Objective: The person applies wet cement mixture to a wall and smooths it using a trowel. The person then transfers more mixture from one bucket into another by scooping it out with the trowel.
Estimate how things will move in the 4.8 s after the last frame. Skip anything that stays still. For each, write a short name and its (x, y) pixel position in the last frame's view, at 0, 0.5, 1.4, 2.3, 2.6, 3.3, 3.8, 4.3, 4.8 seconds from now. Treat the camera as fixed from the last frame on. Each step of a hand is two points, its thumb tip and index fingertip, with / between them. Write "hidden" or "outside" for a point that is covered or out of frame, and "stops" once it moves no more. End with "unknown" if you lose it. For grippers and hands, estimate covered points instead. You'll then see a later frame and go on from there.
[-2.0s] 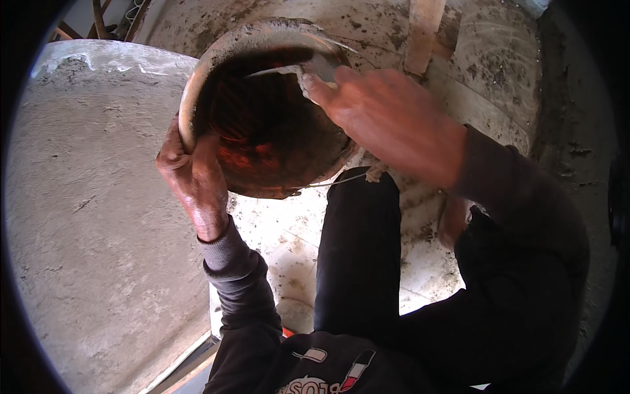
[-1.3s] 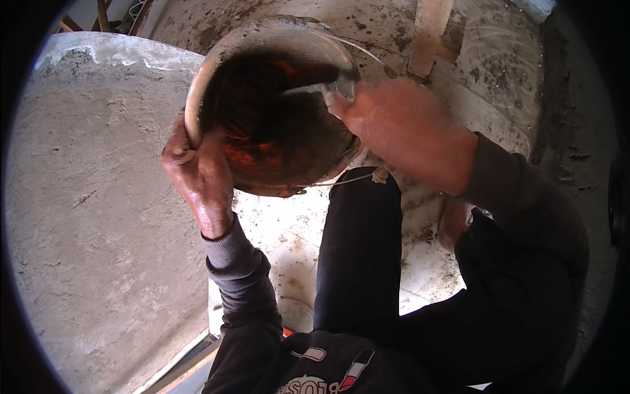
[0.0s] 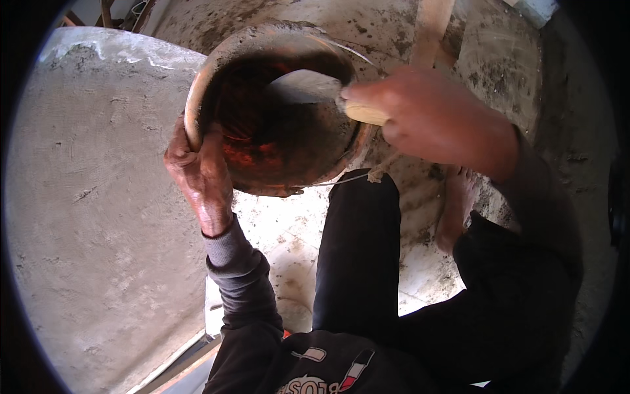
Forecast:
empty orange bucket with rope-wrapped handle: (274, 109) (233, 97) (228, 108) (268, 105) (275, 106) (274, 104) (285, 107) (278, 113) (228, 132)
steel trowel with wooden handle: (330, 93) (429, 36) (331, 57) (263, 68) (275, 71) (321, 88) (323, 111) (299, 146) (314, 142)
left hand: (217, 123)/(208, 104) (170, 141)/(165, 128) (182, 154)/(161, 114) (256, 206)/(197, 105) (279, 144)/(211, 113) (221, 118)/(212, 102) (237, 107)/(230, 95) (221, 124)/(216, 111) (150, 173)/(157, 164)
right hand: (389, 113)/(362, 91) (536, 131)/(492, 65) (407, 110)/(394, 83) (333, 105)/(325, 95) (340, 109)/(330, 99) (361, 114)/(355, 105) (377, 129)/(351, 116) (367, 164)/(329, 147) (419, 167)/(372, 142)

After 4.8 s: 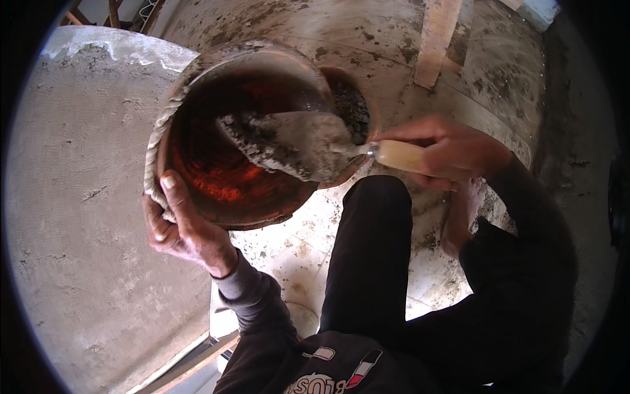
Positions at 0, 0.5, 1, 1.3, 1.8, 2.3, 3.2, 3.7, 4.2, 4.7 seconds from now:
empty orange bucket with rope-wrapped handle: (241, 136) (196, 226) (201, 222) (196, 212) (214, 172) (230, 157) (235, 256) (264, 247) (266, 237) (265, 237)
steel trowel with wooden handle: (325, 148) (363, 94) (363, 110) (358, 91) (281, 115) (286, 169) (353, 125) (343, 126) (405, 78) (404, 124)
left hand: (163, 174)/(170, 165) (127, 276)/(123, 262) (132, 270)/(130, 257) (130, 258)/(128, 245) (139, 207)/(137, 189) (149, 172)/(148, 152) (182, 257)/(184, 252) (213, 252)/(220, 254) (217, 251)/(223, 244) (217, 252)/(226, 245)
right hand: (427, 173)/(381, 149) (458, 142)/(417, 104) (433, 124)/(395, 111) (450, 116)/(405, 100) (350, 137)/(343, 128) (351, 173)/(319, 168) (440, 132)/(399, 123) (417, 130)/(385, 112) (432, 130)/(432, 108) (442, 146)/(438, 133)

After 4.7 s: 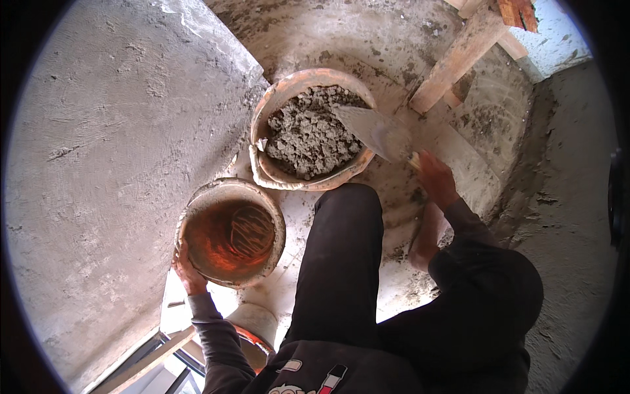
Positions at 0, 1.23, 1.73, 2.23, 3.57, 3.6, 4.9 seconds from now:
steel trowel with wooden handle: (389, 141) (409, 160) (435, 151) (431, 113) (446, 91) (435, 88) (420, 192)
left hand: (181, 242)/(190, 236) (201, 236)/(198, 229) (201, 241)/(194, 235) (202, 237)/(199, 234) (233, 283)/(228, 275) (243, 284)/(235, 274) (277, 292)/(272, 283)
right hand: (422, 167)/(420, 155) (448, 185)/(452, 198) (479, 186)/(480, 182) (483, 149)/(484, 134) (483, 161)/(482, 133) (484, 160)/(482, 133) (488, 262)/(486, 216)

